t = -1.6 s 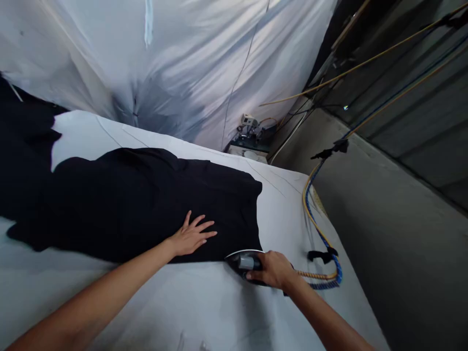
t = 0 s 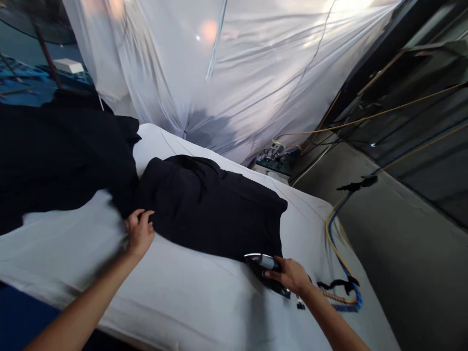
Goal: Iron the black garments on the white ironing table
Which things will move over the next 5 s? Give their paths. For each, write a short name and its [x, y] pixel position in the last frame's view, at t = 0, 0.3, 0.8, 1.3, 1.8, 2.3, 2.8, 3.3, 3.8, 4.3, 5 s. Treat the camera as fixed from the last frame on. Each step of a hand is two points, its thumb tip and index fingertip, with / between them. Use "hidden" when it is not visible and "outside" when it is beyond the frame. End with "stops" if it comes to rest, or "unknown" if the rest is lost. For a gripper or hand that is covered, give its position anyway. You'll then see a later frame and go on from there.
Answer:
black long-sleeved garment: [208, 208] [211, 209] [205, 208] [202, 207] [203, 207] [200, 203] stops
steam iron with hose: [269, 273] [240, 267] [218, 257] [201, 254] [177, 246] [171, 244] [158, 240] [148, 236] [147, 230] [147, 228] [140, 217]
left hand: [150, 221]/[154, 213] [143, 213]/[130, 201] [132, 219]/[129, 217] [155, 240]/[169, 229] [127, 205]/[125, 208] [139, 213]/[134, 206] [139, 215]/[138, 209] [145, 173]/[156, 170] [138, 195]/[144, 189] [139, 198]/[140, 190] [120, 195]/[122, 193]
right hand: [266, 271]/[272, 264] [236, 265]/[245, 261] [211, 254]/[220, 248] [194, 249]/[206, 245] [167, 242]/[182, 238] [162, 241]/[179, 237] [146, 233]/[164, 230] [138, 227]/[156, 226] [139, 220]/[154, 222] [139, 217]/[154, 219] [136, 198]/[150, 204]

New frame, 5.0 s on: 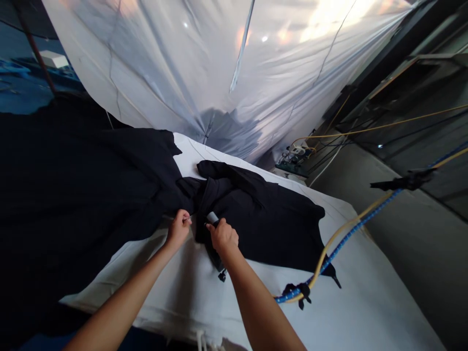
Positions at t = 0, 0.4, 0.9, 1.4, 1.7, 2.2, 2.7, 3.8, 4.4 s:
steam iron with hose: [216, 242] [236, 267] [236, 265] [300, 282] [307, 286] [348, 289] [302, 278] [361, 272] [377, 267]
left hand: [187, 220]/[189, 217] [199, 232]/[198, 230] [197, 233]/[201, 227] [195, 234]/[198, 228] [238, 253]/[241, 247] [240, 253]/[232, 242] [220, 243]/[203, 236] [234, 230]/[228, 232] [233, 213]/[219, 204]
right hand: [209, 223]/[218, 227] [227, 252]/[236, 249] [224, 248]/[234, 246] [284, 262]/[290, 262] [287, 272]/[291, 268] [326, 274]/[328, 272] [280, 272]/[280, 263] [347, 251]/[351, 251] [300, 190]/[293, 181]

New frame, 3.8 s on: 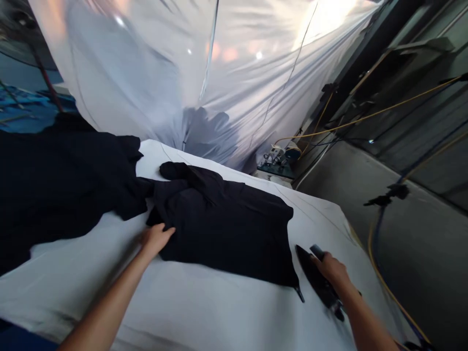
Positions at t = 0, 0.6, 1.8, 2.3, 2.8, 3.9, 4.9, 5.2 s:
black long-sleeved garment: [221, 226] [226, 211] hidden [207, 221] [215, 251] [211, 260] [216, 268] [221, 266]
steam iron with hose: [320, 278] [333, 271] stops
left hand: [173, 228]/[170, 230] [177, 210]/[161, 200] unknown
right hand: [311, 254]/[319, 254] [252, 185]/[247, 175] unknown

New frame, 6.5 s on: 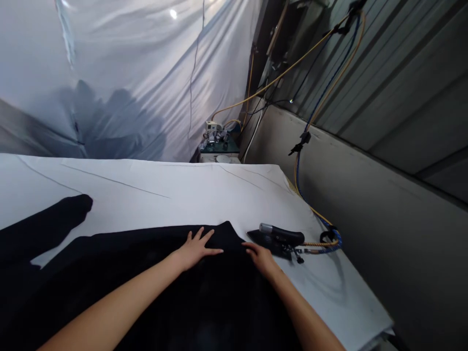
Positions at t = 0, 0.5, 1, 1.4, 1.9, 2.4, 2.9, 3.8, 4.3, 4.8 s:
black long-sleeved garment: [179, 292] [177, 291] [168, 290] [168, 290] [168, 290] [168, 290] [168, 290] [168, 290] [147, 285] [162, 289]
steam iron with hose: [276, 241] [276, 241] [276, 241] [272, 237] [224, 226] [220, 228] [225, 237] [179, 222] [118, 226] [148, 231]
left hand: [201, 251]/[221, 250] [207, 257]/[222, 254] [200, 254]/[217, 256] [197, 254]/[216, 255] [191, 230]/[199, 228] [172, 224]/[170, 231] [172, 223]/[169, 230] [124, 225]/[123, 229] [79, 231]/[73, 233] [69, 238]/[76, 242]
right hand: [246, 253]/[239, 246] [223, 241]/[223, 226] [253, 238]/[251, 218] [264, 231]/[269, 229] [214, 215]/[225, 215] [211, 225]/[222, 222] [218, 244]/[227, 235] [174, 225]/[190, 217] [117, 234]/[144, 221] [152, 243]/[167, 232]

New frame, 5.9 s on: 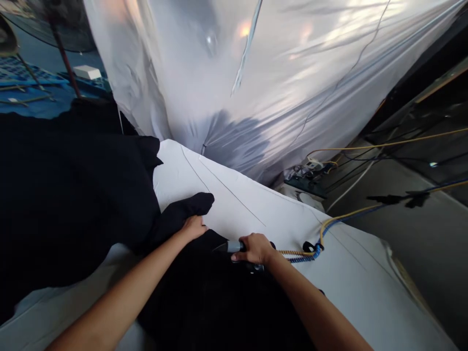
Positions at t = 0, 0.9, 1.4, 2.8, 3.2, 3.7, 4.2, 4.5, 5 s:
black long-sleeved garment: [219, 297] [222, 295] [218, 296] [217, 308] [220, 309] [220, 310] [222, 308] [226, 309] [217, 302]
steam iron with hose: [240, 254] [224, 241] [219, 250] [240, 242] [264, 264] [265, 268] [245, 259] [267, 270] [236, 252]
left hand: [205, 229]/[203, 229] [196, 241]/[188, 232] [184, 242]/[183, 247] [195, 228]/[198, 226] [202, 228]/[200, 234] [203, 225]/[201, 230] [203, 225]/[200, 228] [204, 225]/[201, 227] [194, 231]/[192, 237]
right hand: [232, 258]/[243, 250] [215, 236]/[226, 233] [213, 259]/[222, 245] [225, 238]/[236, 233] [253, 264]/[260, 256] [253, 269]/[261, 260] [232, 267]/[241, 255] [257, 277]/[263, 265] [225, 262]/[234, 249]

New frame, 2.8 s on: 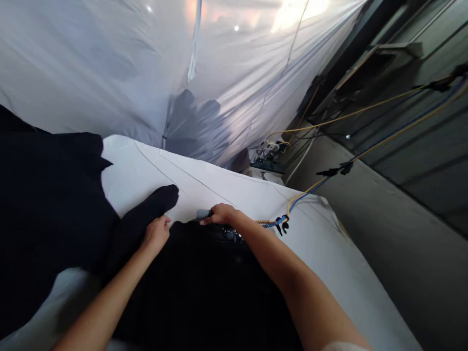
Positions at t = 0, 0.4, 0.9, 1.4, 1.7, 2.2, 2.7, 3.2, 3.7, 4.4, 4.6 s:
black long-sleeved garment: [205, 288] [210, 286] [211, 287] [211, 284] [214, 283] [205, 280] [215, 283] [224, 286] [230, 284] [239, 280] [240, 279]
steam iron with hose: [216, 224] [240, 237] [241, 240] [222, 237] [243, 241] [213, 234] [259, 235] [306, 260] [309, 262] [315, 258] [323, 255]
left hand: [169, 223]/[172, 221] [177, 222]/[176, 228] [178, 219]/[177, 223] [177, 219]/[175, 222] [178, 218]/[176, 221] [169, 226]/[168, 233] unknown
right hand: [202, 225]/[212, 218] [231, 240]/[237, 232] [231, 244]/[238, 235] [211, 248]/[219, 236] [235, 250]/[240, 239] [205, 246]/[212, 233] [244, 237]/[250, 229] [291, 253]/[294, 249] [292, 253]/[295, 249] [301, 244]/[305, 242] [317, 242]/[321, 239]

